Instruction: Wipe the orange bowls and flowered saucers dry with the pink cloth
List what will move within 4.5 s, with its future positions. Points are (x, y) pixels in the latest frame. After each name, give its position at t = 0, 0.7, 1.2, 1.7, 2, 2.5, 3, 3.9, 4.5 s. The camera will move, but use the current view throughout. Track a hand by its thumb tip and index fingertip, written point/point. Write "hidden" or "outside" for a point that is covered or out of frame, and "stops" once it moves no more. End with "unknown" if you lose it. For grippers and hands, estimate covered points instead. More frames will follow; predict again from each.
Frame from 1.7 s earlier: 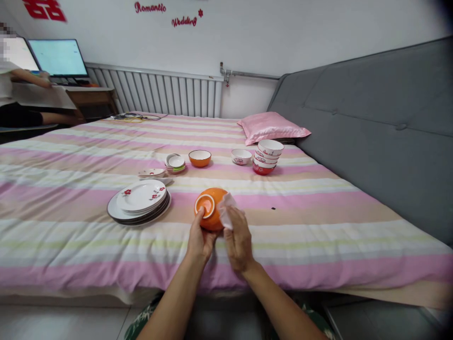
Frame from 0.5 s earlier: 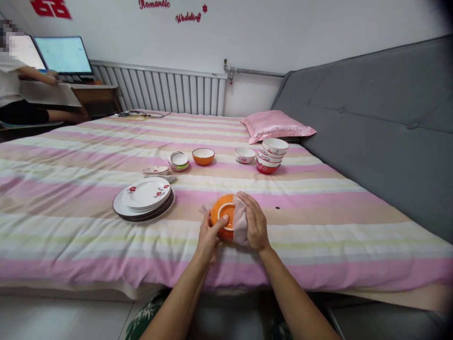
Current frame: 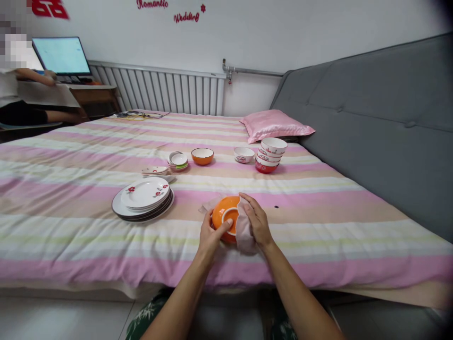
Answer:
orange bowl with white inside: (229, 218) (217, 204) (224, 205) (231, 208) (231, 212) (232, 219) (235, 218) (229, 212) (228, 214)
pink cloth: (245, 228) (221, 216) (227, 215) (235, 225) (240, 226) (248, 227) (254, 222) (249, 219) (249, 222)
left hand: (231, 219)/(221, 207) (207, 206)/(215, 202) (214, 208)/(222, 205) (224, 213)/(222, 200) (230, 222)/(219, 199) (237, 237)/(223, 201) (240, 235)/(224, 201) (229, 221)/(216, 200) (229, 219)/(221, 203)
right hand: (246, 205)/(240, 195) (216, 229)/(211, 213) (222, 226)/(219, 210) (241, 228)/(241, 208) (253, 219)/(247, 200) (253, 206)/(242, 196) (256, 199)/(248, 194) (258, 200)/(246, 193) (258, 204)/(254, 204)

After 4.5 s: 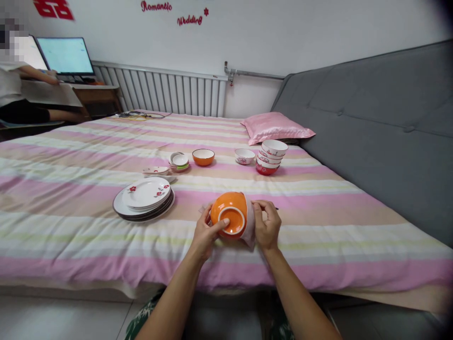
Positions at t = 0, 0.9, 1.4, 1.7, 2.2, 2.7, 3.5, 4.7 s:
orange bowl with white inside: (229, 214) (230, 212) (233, 215) (232, 213) (228, 207) (225, 204) (231, 209) (221, 207)
pink cloth: (250, 223) (249, 214) (250, 237) (248, 230) (244, 219) (239, 217) (244, 217) (229, 209)
left hand: (230, 219)/(223, 204) (229, 217)/(222, 204) (235, 226)/(221, 203) (232, 221)/(219, 204) (225, 214)/(217, 205) (222, 211)/(219, 202) (230, 224)/(224, 229) (213, 215)/(211, 198)
right hand: (259, 205)/(254, 205) (245, 212)/(249, 194) (255, 206)/(248, 195) (255, 207)/(251, 195) (247, 212)/(251, 198) (235, 215)/(249, 199) (238, 206)/(247, 189) (226, 212)/(237, 192)

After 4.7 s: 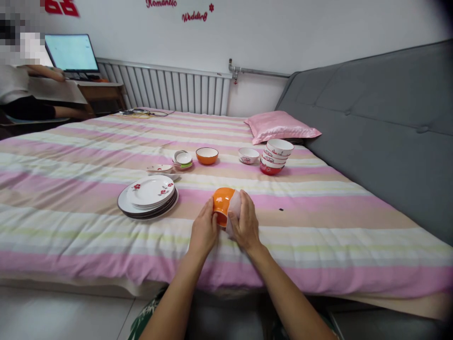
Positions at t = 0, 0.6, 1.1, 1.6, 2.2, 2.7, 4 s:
left hand: (217, 215)/(216, 197) (214, 212)/(212, 196) (227, 212)/(206, 197) (217, 206)/(210, 199) (223, 210)/(212, 201) (225, 212)/(215, 202) (224, 211)/(214, 210)
right hand: (231, 212)/(242, 192) (229, 214)/(243, 193) (228, 218)/(244, 196) (228, 221)/(245, 195) (232, 214)/(241, 193) (230, 217)/(246, 195) (235, 213)/(247, 193)

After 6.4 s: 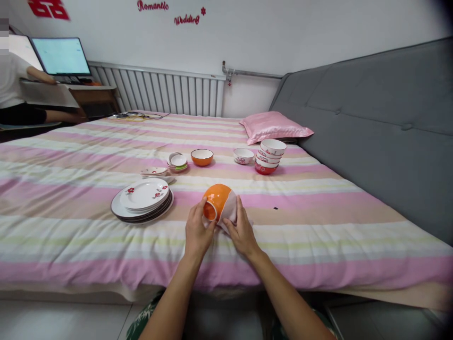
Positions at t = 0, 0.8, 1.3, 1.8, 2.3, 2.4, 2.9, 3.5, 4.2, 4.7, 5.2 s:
orange bowl with white inside: (219, 202) (219, 203) (216, 203) (212, 205) (208, 211) (209, 212) (213, 214) (220, 212) (220, 212) (220, 210) (217, 209)
pink cloth: (229, 209) (230, 205) (230, 211) (227, 221) (225, 225) (224, 224) (241, 210) (235, 207) (232, 211) (230, 214) (231, 218)
left hand: (214, 218)/(207, 197) (222, 215)/(207, 204) (216, 212)/(203, 206) (218, 214)/(201, 203) (209, 211)/(200, 206) (207, 214)/(201, 206) (214, 219)/(204, 202) (228, 223)/(211, 201) (229, 223)/(212, 201) (228, 218)/(209, 199) (223, 213)/(205, 200)
right hand: (225, 219)/(239, 197) (228, 216)/(238, 194) (226, 219)/(236, 200) (221, 225)/(226, 228) (225, 232)/(218, 237) (229, 224)/(224, 226) (249, 202)/(249, 202) (217, 224)/(216, 207) (222, 225)/(214, 219) (220, 224)/(220, 231) (226, 235)/(223, 243)

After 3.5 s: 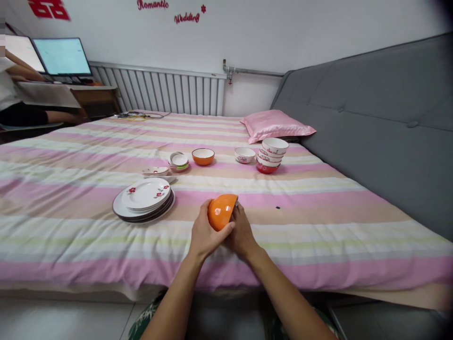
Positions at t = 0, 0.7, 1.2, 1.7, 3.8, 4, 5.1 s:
orange bowl with white inside: (222, 212) (222, 211) (221, 210) (218, 209) (221, 207) (221, 209) (234, 218)
pink cloth: (237, 206) (234, 210) (231, 213) (233, 217) (226, 215) (226, 216) (238, 209)
left hand: (230, 223)/(213, 201) (230, 222)/(213, 200) (230, 218)/(211, 198) (225, 212)/(206, 200) (219, 212)/(211, 203) (218, 212)/(213, 204) (222, 214)/(223, 218)
right hand: (219, 224)/(218, 207) (223, 225)/(216, 219) (222, 223)/(222, 231) (228, 234)/(225, 242) (225, 227)/(222, 231) (230, 223)/(226, 220) (254, 203)/(248, 207)

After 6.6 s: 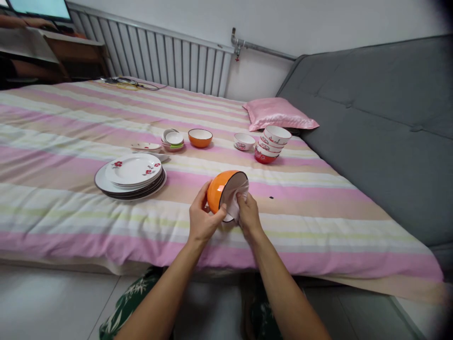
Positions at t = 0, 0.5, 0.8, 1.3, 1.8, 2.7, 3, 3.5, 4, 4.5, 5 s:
orange bowl with white inside: (227, 195) (231, 194) (230, 197) (223, 207) (221, 205) (220, 198) (216, 197) (213, 194) (217, 197) (222, 202) (220, 198)
pink cloth: (236, 201) (240, 199) (247, 202) (235, 196) (241, 194) (235, 197) (229, 198) (226, 206) (231, 202) (236, 200) (228, 201)
left hand: (226, 204)/(214, 182) (234, 205)/(215, 178) (229, 204)/(220, 184) (221, 212)/(219, 189) (218, 210)/(216, 187) (211, 204)/(206, 182) (207, 202)/(200, 180) (203, 200)/(196, 179) (210, 202)/(206, 179) (215, 208)/(213, 182) (215, 204)/(205, 182)
right hand: (238, 192)/(234, 194) (239, 193)/(238, 188) (250, 193)/(248, 184) (240, 197)/(234, 188) (239, 194)/(235, 188) (232, 197)/(229, 198) (227, 201)/(225, 203) (221, 205)/(221, 208) (231, 197)/(226, 202) (237, 195)/(233, 194) (226, 200)/(227, 200)

